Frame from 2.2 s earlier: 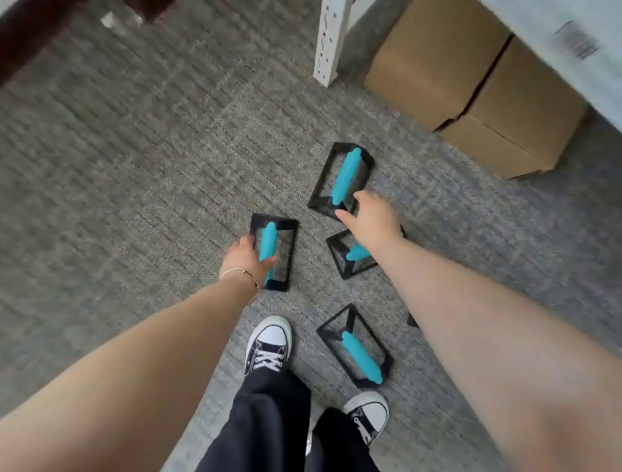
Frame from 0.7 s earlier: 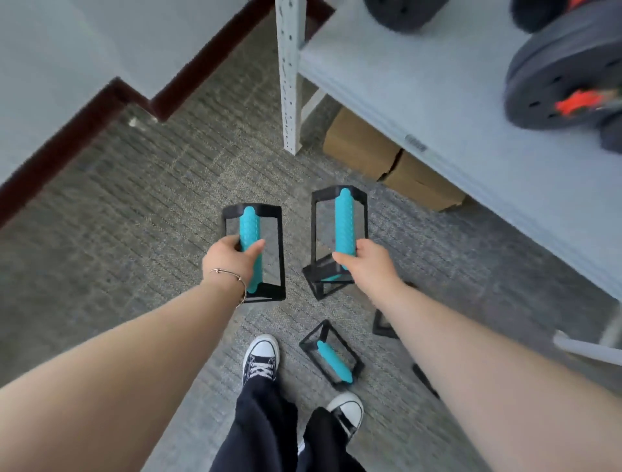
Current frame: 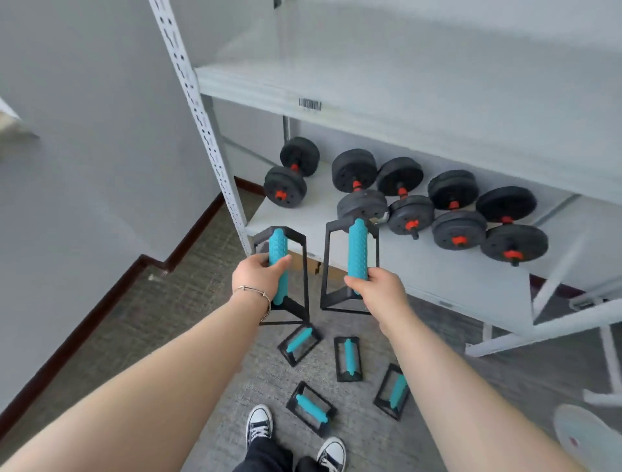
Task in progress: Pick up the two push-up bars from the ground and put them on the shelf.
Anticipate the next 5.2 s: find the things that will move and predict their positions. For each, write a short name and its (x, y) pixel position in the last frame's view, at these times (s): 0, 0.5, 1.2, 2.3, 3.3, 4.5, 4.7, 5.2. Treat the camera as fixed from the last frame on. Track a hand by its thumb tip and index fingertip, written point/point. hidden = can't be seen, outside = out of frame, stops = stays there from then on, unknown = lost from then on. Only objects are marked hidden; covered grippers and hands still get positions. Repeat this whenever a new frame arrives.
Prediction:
black push-up bar with teal grip: (281, 272) (313, 171) (311, 32) (330, 29) (324, 30) stops
black push-up bar with teal grip: (352, 263) (428, 177) (394, 42) (382, 39) stops
left hand: (290, 251)/(279, 259) (328, 129)/(315, 157) outside/(313, 12) (333, 0)/outside (352, 229)/(340, 199) (307, 345)/(298, 332) (308, 344)/(298, 333) (309, 344)/(301, 338)
right hand: (344, 276)/(350, 275) (427, 174)/(429, 182) (387, 28)/(390, 43) (382, 25)/(404, 21) (401, 247)/(426, 227) (336, 357)/(351, 351) (337, 356)/(353, 349) (344, 353)/(354, 355)

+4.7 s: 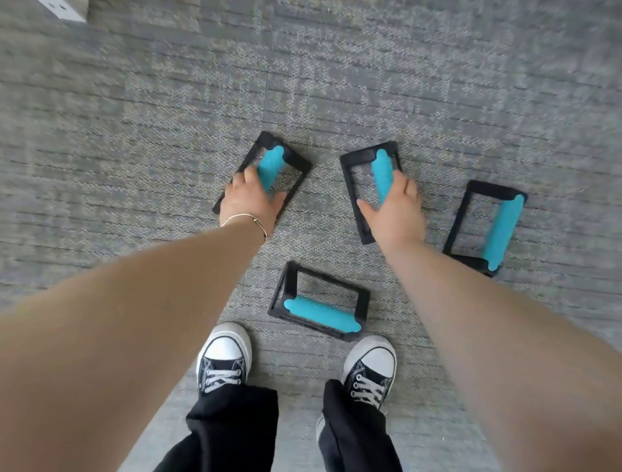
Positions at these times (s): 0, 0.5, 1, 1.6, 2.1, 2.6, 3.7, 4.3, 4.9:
black push-up bar with teal grip: (264, 179) (262, 213) hidden hidden hidden hidden hidden hidden hidden
black push-up bar with teal grip: (374, 190) (387, 194) hidden hidden hidden hidden hidden hidden hidden
left hand: (282, 191)/(251, 169) (284, 194)/(259, 183) unknown
right hand: (360, 201)/(397, 175) (381, 194)/(405, 191) unknown

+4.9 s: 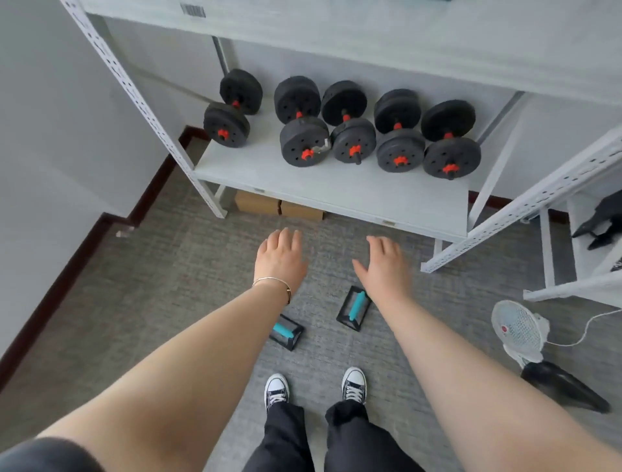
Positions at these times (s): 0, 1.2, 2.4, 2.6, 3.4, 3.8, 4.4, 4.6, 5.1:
black push-up bar with teal grip: (285, 332) (280, 324) (296, 308) (311, 273) (468, 51) (502, 11) (484, 7) (485, 8) (517, 2)
black push-up bar with teal grip: (355, 308) (352, 303) (349, 304) (366, 281) (599, 42) (596, 17) (559, 10) (559, 9) outside
left hand: (305, 260)/(296, 231) (293, 327)/(274, 331) (310, 316)/(288, 299) (325, 280)/(300, 263) (530, 23)/outside outside outside outside outside
right hand: (354, 260)/(370, 239) (345, 313)/(357, 312) (340, 317)/(355, 309) (358, 291)/(371, 286) outside outside outside outside outside

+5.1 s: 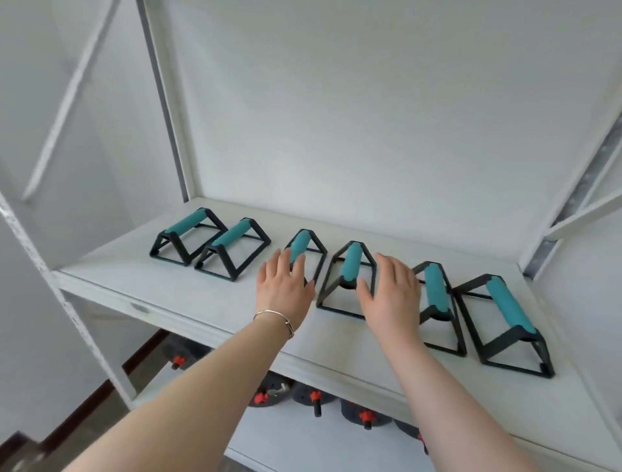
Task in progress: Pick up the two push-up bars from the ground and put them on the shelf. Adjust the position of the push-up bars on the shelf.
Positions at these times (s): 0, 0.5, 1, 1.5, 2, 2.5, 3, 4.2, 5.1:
black push-up bar with teal grip: (188, 235) (188, 235) (189, 233) (193, 224) (194, 220) (197, 214) (207, 204) (215, 204) (213, 204)
black push-up bar with teal grip: (232, 247) (232, 247) (230, 247) (246, 235) (250, 235) (253, 225) (259, 211) (265, 215) (264, 215)
left hand: (315, 279)/(303, 255) (168, 245)/(162, 225) (187, 227)/(181, 213) (187, 220)/(192, 202) (189, 212)/(198, 200) (197, 207)/(204, 203) (208, 198)/(216, 193) (223, 195)/(228, 194) (221, 195)/(227, 194)
right hand: (367, 280)/(384, 260) (222, 251)/(242, 235) (215, 227)/(241, 228) (233, 227)/(250, 213) (240, 225)/(249, 213) (243, 214)/(249, 210) (251, 202)/(254, 200) stops

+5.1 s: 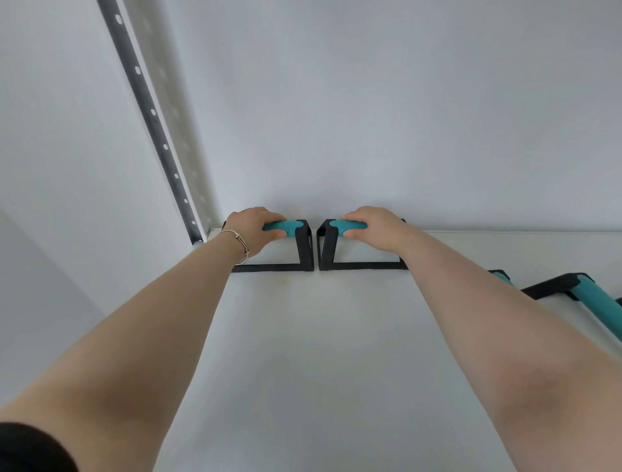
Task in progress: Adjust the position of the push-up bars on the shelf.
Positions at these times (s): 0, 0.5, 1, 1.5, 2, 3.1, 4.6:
black push-up bar with teal grip: (501, 277) (501, 277) (501, 277) (501, 277) (501, 277) (367, 344) (265, 303)
black push-up bar with teal grip: (586, 304) (586, 304) (586, 304) (586, 304) (586, 304) (501, 330) (379, 297)
left hand: (282, 227)/(283, 220) (282, 227)/(281, 216) (287, 228)/(282, 208) (371, 253)/(352, 218) (542, 302)/(500, 260) (393, 318)/(369, 301) (283, 286)/(282, 267)
right hand: (347, 230)/(342, 220) (347, 230)/(343, 220) (350, 238)/(354, 212) (432, 244)/(451, 212) (575, 293)/(596, 257) (496, 312)/(496, 302) (357, 280)/(356, 273)

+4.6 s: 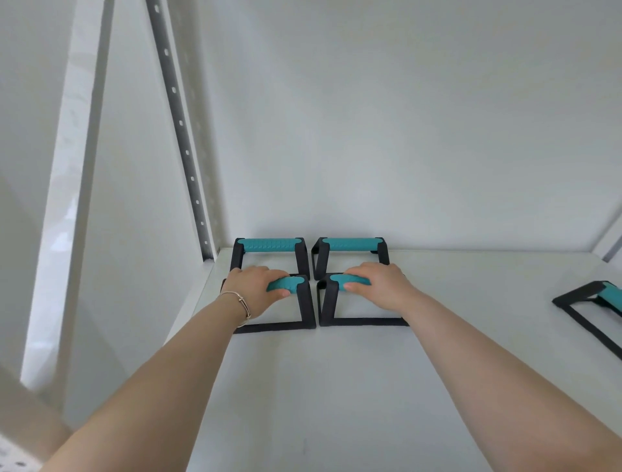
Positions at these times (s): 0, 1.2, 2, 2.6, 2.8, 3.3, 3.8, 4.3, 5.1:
black push-up bar with teal grip: (272, 300) (271, 300) (270, 300) (269, 300) (269, 300) (260, 296) stops
black push-up bar with teal grip: (595, 311) (595, 311) (595, 311) (595, 311) (595, 311) (595, 311) (595, 311) (595, 311) (550, 326)
left hand: (287, 285)/(285, 273) (286, 283)/(286, 272) (287, 284)/(287, 272) (287, 285)/(286, 273) (286, 284)/(286, 273) (286, 283)/(286, 265) (365, 279)/(348, 250) (522, 292)/(495, 262) outside/(608, 299)
right hand: (346, 280)/(345, 277) (346, 278)/(345, 278) (347, 280)/(345, 272) (345, 279)/(344, 276) (346, 279)/(344, 277) (348, 282)/(348, 265) (422, 284)/(436, 258) (583, 288)/(601, 263) outside

